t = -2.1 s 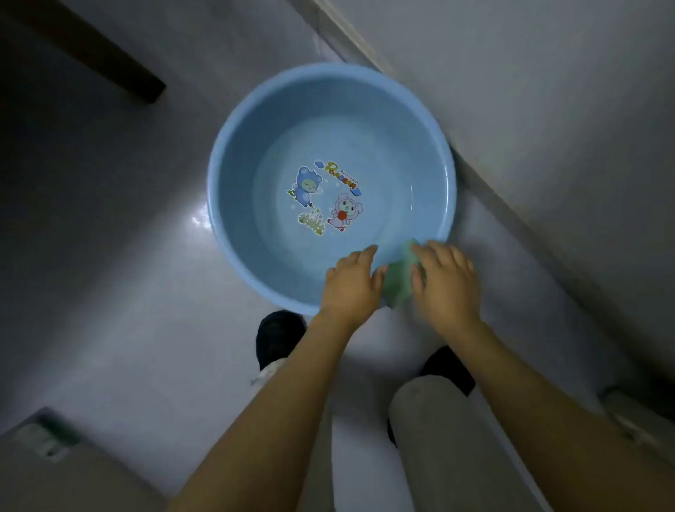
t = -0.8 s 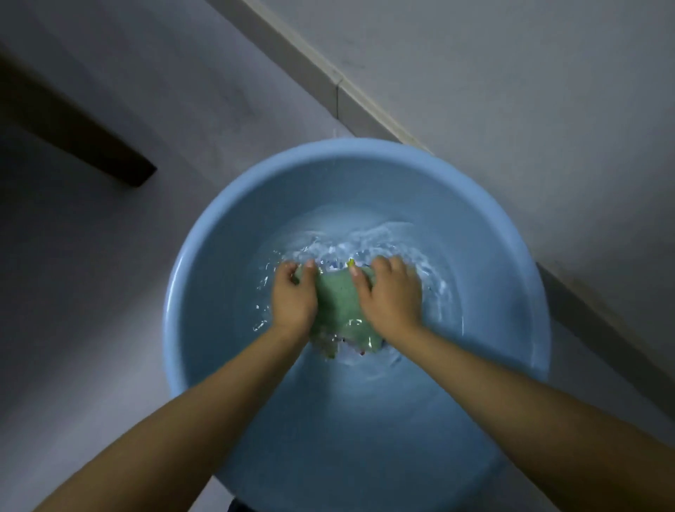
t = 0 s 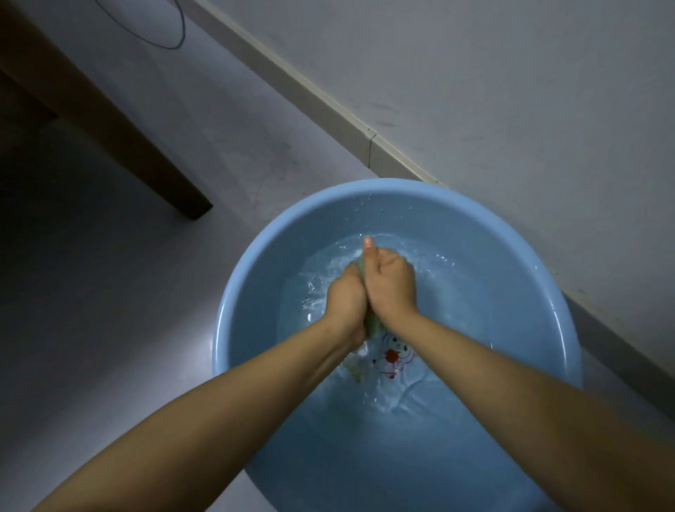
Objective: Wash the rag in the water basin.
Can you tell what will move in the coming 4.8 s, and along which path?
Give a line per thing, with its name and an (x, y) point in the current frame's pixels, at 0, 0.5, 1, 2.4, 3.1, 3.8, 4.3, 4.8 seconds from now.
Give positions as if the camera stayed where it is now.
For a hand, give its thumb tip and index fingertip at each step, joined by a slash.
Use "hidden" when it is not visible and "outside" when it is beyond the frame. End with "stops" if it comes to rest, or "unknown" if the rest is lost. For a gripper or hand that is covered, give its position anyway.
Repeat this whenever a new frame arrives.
green rag: (368, 301) (378, 310) (409, 258) (367, 256) (383, 262) (388, 250) (386, 246) (398, 259)
left hand: (357, 265)/(379, 277) (347, 283)/(343, 287) (415, 273)/(405, 253) (343, 226)/(355, 247) (377, 224)/(380, 212) (377, 215)/(390, 237) (366, 198)/(367, 234) (400, 208)/(396, 256)
right hand: (371, 240)/(372, 276) (403, 285)/(408, 283) (407, 202)/(396, 199) (375, 244)/(361, 270) (373, 244)/(376, 259) (386, 203)/(395, 228) (392, 210)/(386, 240) (394, 189)/(417, 226)

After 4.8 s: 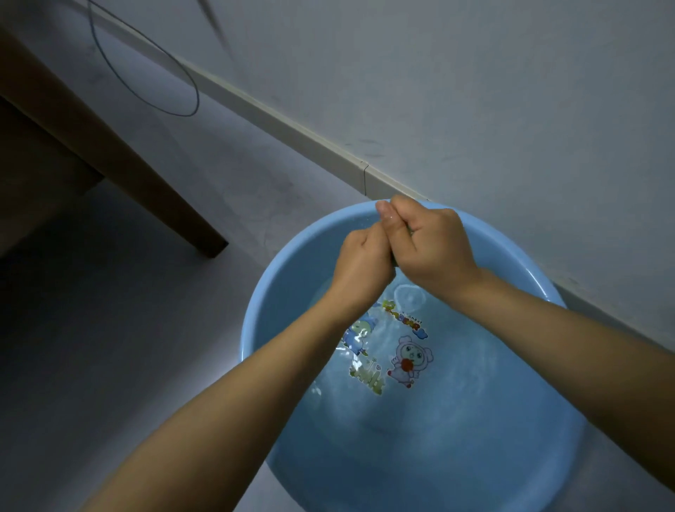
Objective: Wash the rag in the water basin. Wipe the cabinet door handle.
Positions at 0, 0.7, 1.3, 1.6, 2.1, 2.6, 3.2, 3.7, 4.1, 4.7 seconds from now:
green rag: (393, 260) (402, 230) (394, 230) (404, 243) (406, 258) (396, 253) (418, 205) hidden hidden hidden
left hand: (391, 218)/(392, 259) (374, 200)/(367, 232) (372, 182)/(375, 239) (390, 204)/(396, 232) (389, 209)/(390, 255) (381, 187)/(382, 249) (416, 190)/(411, 189) unknown
right hand: (382, 200)/(405, 228) (393, 184)/(372, 236) (398, 177)/(400, 223) (398, 168)/(408, 215) (405, 190)/(404, 227) (393, 193)/(401, 227) (435, 151)/(414, 148) unknown

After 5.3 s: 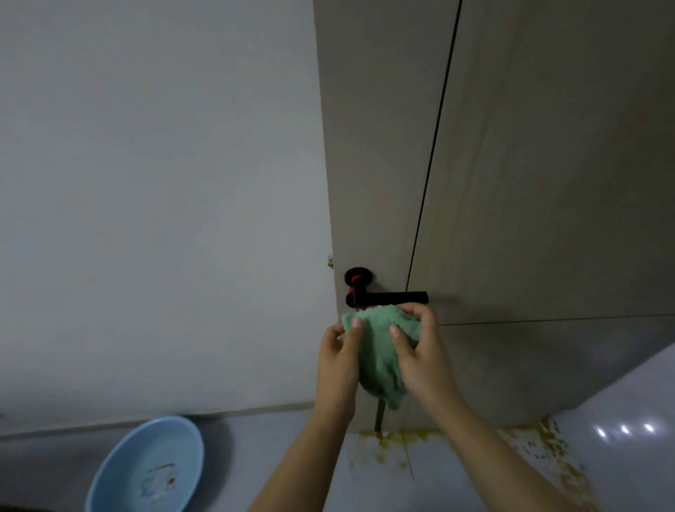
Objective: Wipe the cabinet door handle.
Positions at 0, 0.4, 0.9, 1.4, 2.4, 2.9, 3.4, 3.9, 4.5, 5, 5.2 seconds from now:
green rag: (381, 348) (379, 330) (358, 297) (367, 315) (392, 324) (406, 319) (396, 324) (396, 318) (375, 323) (421, 303) (387, 300)
left hand: (359, 322)/(365, 329) (353, 308)/(363, 304) (352, 282)/(349, 289) (340, 257)/(335, 243) (341, 258)/(337, 245) (341, 258)/(338, 247) (340, 259)/(336, 243) (341, 258)/(336, 244) (340, 258)/(340, 245) stops
right hand: (391, 322)/(397, 307) (391, 312)/(397, 303) (371, 282)/(375, 283) (365, 272)/(379, 306) (382, 268)/(394, 298) (398, 270)/(412, 307) (425, 276)/(412, 297) (434, 284)/(417, 301) (411, 289)/(397, 304) (423, 280)/(435, 288) (393, 278)/(395, 295)

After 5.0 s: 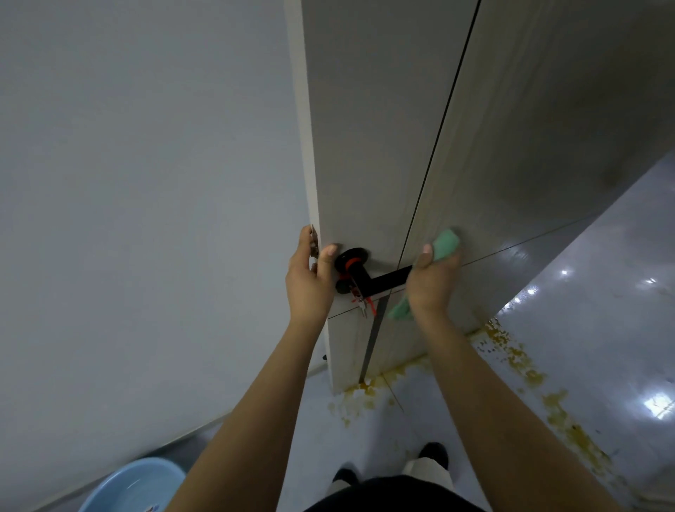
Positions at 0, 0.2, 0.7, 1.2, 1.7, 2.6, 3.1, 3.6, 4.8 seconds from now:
green rag: (427, 269) (393, 277) (368, 316) (418, 380) outside outside outside outside outside
gray wooden door with black handles: (454, 169) (454, 169) (454, 169) (508, 209) outside outside outside outside outside
left hand: (329, 244)/(319, 227) (329, 243)/(323, 228) (331, 244)/(326, 232) (380, 310)/(367, 291) outside outside outside outside outside
right hand: (427, 244)/(435, 247) (398, 251)/(398, 268) (361, 247)/(369, 272) (417, 307)/(414, 319) outside outside outside outside outside

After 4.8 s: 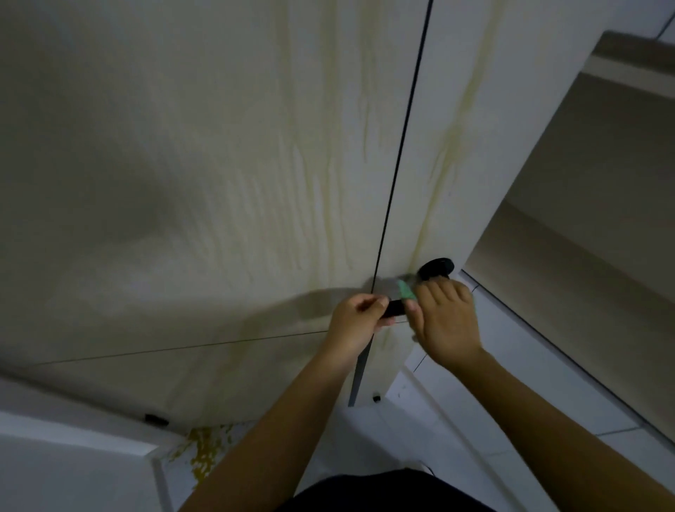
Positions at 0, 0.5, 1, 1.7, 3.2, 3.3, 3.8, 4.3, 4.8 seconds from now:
green rag: (413, 292) (443, 327) (429, 332) (439, 328) outside outside hidden hidden hidden
gray wooden door with black handles: (274, 206) (273, 205) (275, 204) (275, 202) outside outside outside hidden hidden
left hand: (384, 300)/(388, 299) (388, 292)/(389, 292) (387, 290)/(389, 290) (390, 289)/(387, 292) outside unknown
right hand: (405, 291)/(412, 299) (448, 257)/(438, 290) (472, 265)/(446, 289) (462, 264)/(446, 291) outside outside unknown

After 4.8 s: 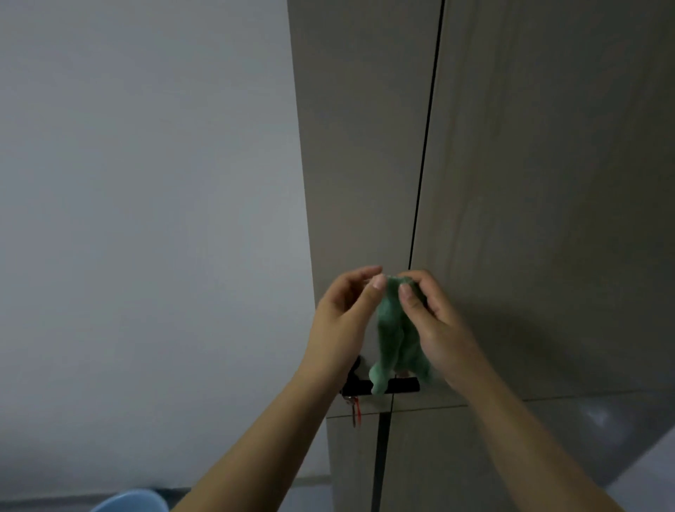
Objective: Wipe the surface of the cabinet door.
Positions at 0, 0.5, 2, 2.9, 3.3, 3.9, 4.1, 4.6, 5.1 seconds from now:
green rag: (397, 336) (472, 214) outside outside outside outside outside outside outside
left hand: (382, 281)/(386, 274) (461, 109)/(463, 122) outside outside outside outside outside outside outside
right hand: (399, 285)/(386, 291) (488, 166)/(502, 162) outside unknown

